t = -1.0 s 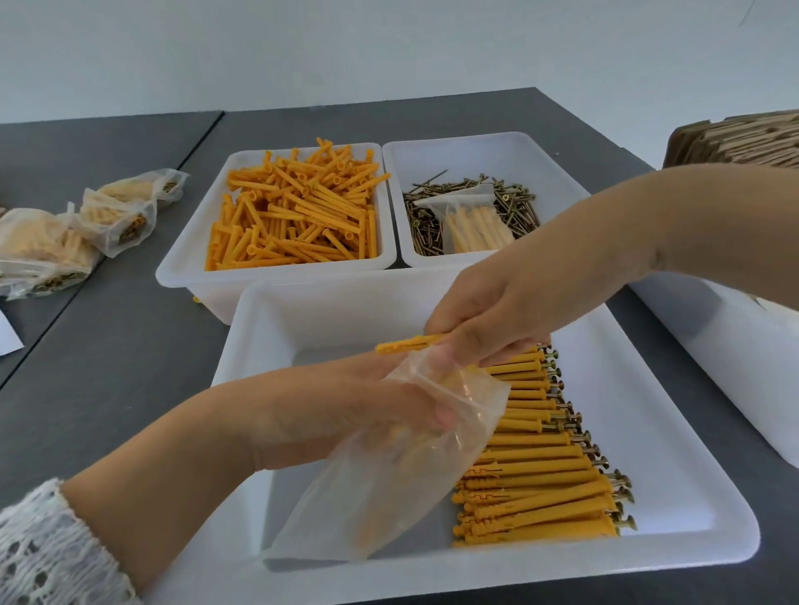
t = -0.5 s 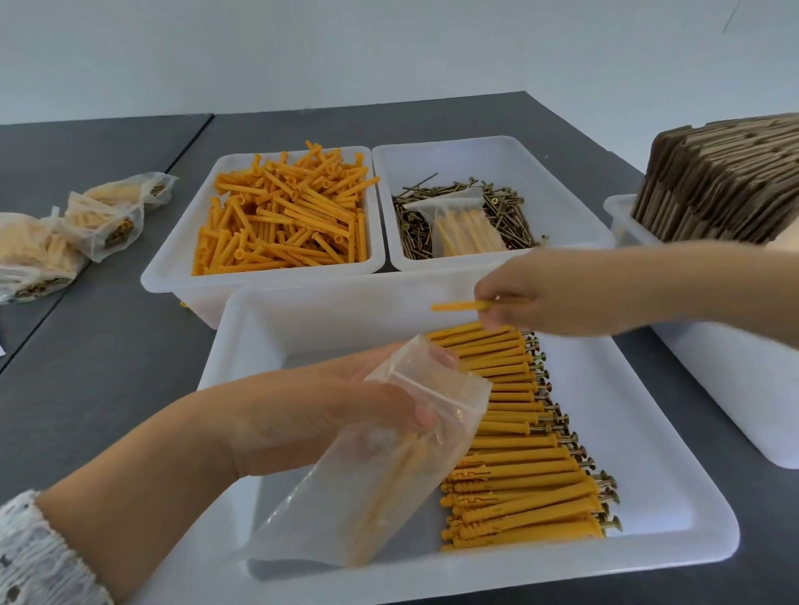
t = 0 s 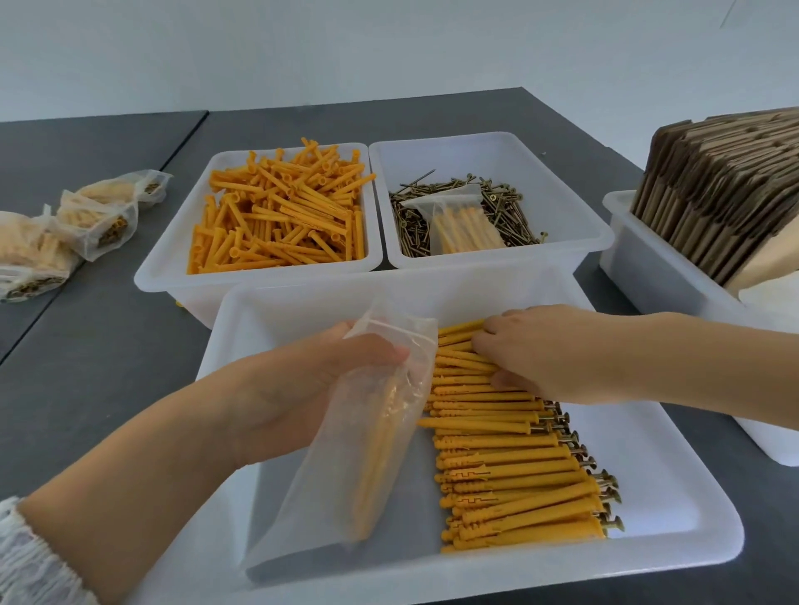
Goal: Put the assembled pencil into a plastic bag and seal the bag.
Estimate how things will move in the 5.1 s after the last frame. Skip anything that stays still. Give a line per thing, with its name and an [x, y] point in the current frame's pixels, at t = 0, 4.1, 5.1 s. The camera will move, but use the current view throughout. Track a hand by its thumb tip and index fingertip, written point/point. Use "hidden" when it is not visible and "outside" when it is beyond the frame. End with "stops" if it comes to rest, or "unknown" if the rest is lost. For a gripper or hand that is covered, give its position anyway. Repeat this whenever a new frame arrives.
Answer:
right hand: [476, 380]/[481, 360] [493, 474]/[474, 408] unknown

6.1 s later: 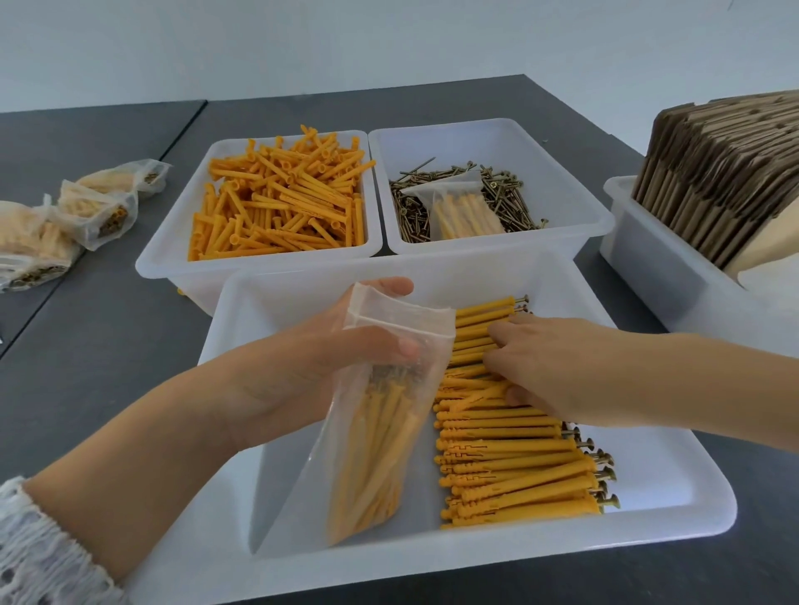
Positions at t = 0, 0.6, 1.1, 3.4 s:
bunch of yellow wall plugs with screws: [484, 372] [490, 320] [361, 449] hidden
left hand: [410, 349]/[425, 290] [398, 362]/[421, 287] [396, 369]/[423, 296] [398, 378]/[414, 276]
right hand: [489, 393]/[484, 374] [499, 325]/[492, 333] [473, 256]/[430, 271] [477, 261]/[451, 276]

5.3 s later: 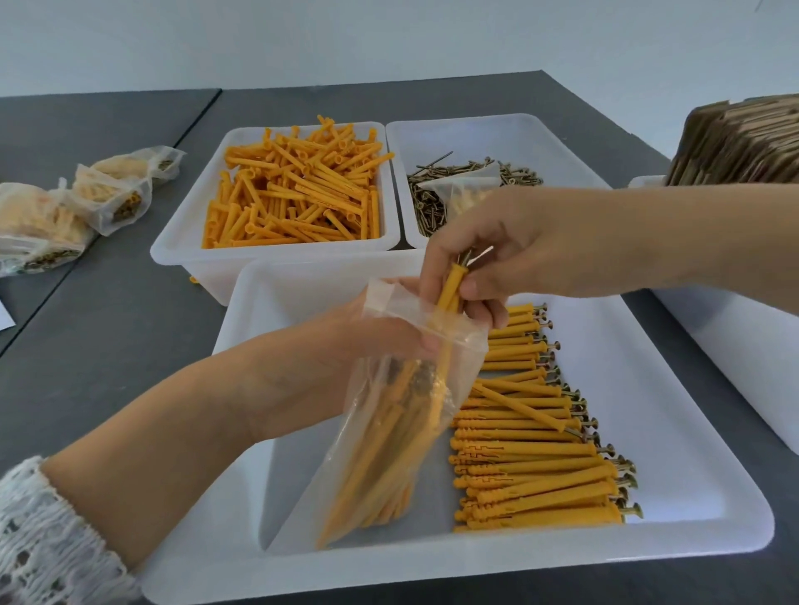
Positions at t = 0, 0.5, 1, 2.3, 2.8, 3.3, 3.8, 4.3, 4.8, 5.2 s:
clear zip plastic bag: hidden [388, 416] [385, 413] [396, 422] [399, 424] [400, 418] [364, 439] [364, 434] [367, 427] [360, 430]
yellow wall plug with screw: [524, 408] [524, 408] [501, 379] hidden hidden hidden hidden hidden hidden hidden
right hand: [460, 287]/[432, 311] [478, 228]/[443, 242] [524, 391]/[499, 368] unknown

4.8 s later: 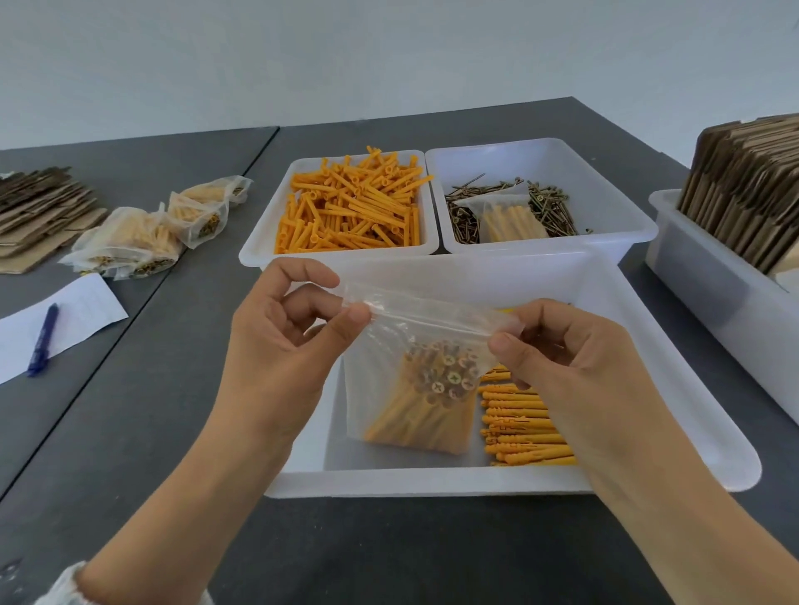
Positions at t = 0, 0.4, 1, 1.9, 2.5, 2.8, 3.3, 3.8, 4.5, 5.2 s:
clear zip plastic bag: [418, 372] [415, 372] [417, 370] [421, 376] [467, 270] [556, 219] [545, 217] stops
clear zip plastic bag: hidden hidden hidden hidden hidden outside outside outside [538, 320] [492, 357]
left hand: [369, 309]/[343, 278] [378, 317]/[371, 302] [369, 314]/[376, 313] [385, 328]/[370, 327] [425, 128]/[444, 160] [620, 189]/[597, 201] [543, 211]/[540, 223] [713, 216]/[696, 262] [508, 294]/[528, 295] [518, 433]/[530, 269]
right hand: [486, 333]/[489, 345] [462, 344]/[465, 347] [455, 343]/[454, 344] [468, 345]/[477, 354] [585, 194]/[647, 285] outside/[763, 109] outside outside [578, 292]/[600, 276] [492, 278]/[440, 294]

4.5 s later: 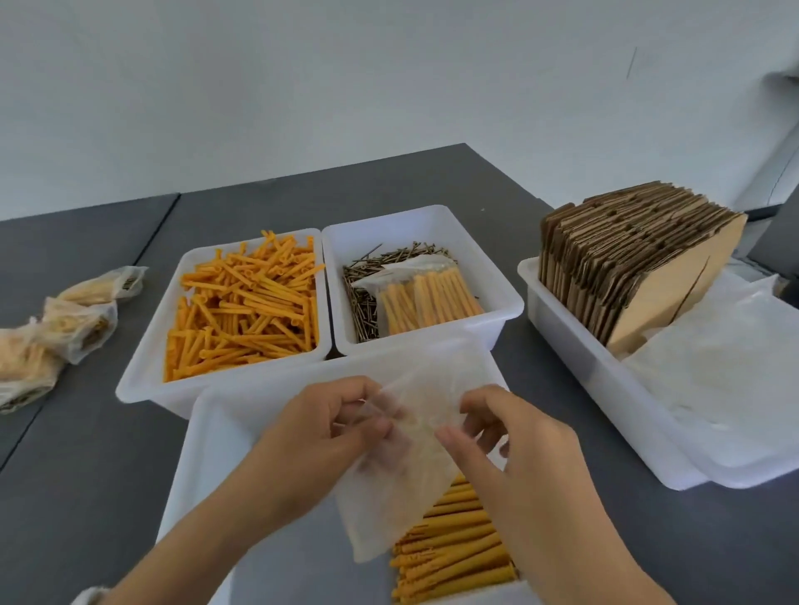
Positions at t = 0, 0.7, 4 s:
clear zip plastic bag: [406, 449] [366, 499] [314, 515]
left hand: [383, 417]/[399, 418] [398, 571]/[396, 395] [368, 520]/[379, 474]
right hand: [431, 425]/[447, 409] [351, 427]/[312, 437] [351, 431]/[329, 469]

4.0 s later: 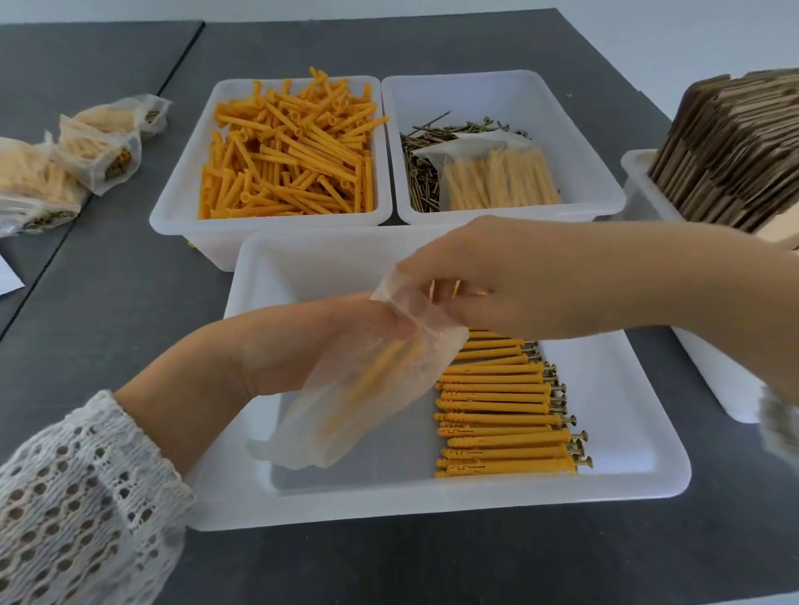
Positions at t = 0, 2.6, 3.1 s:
bunch of yellow wall plugs with screws: [390, 355] [358, 408] hidden
left hand: [430, 390]/[432, 353] [397, 347]/[418, 312] unknown
right hand: [431, 294]/[408, 326] [496, 369]/[479, 350] unknown

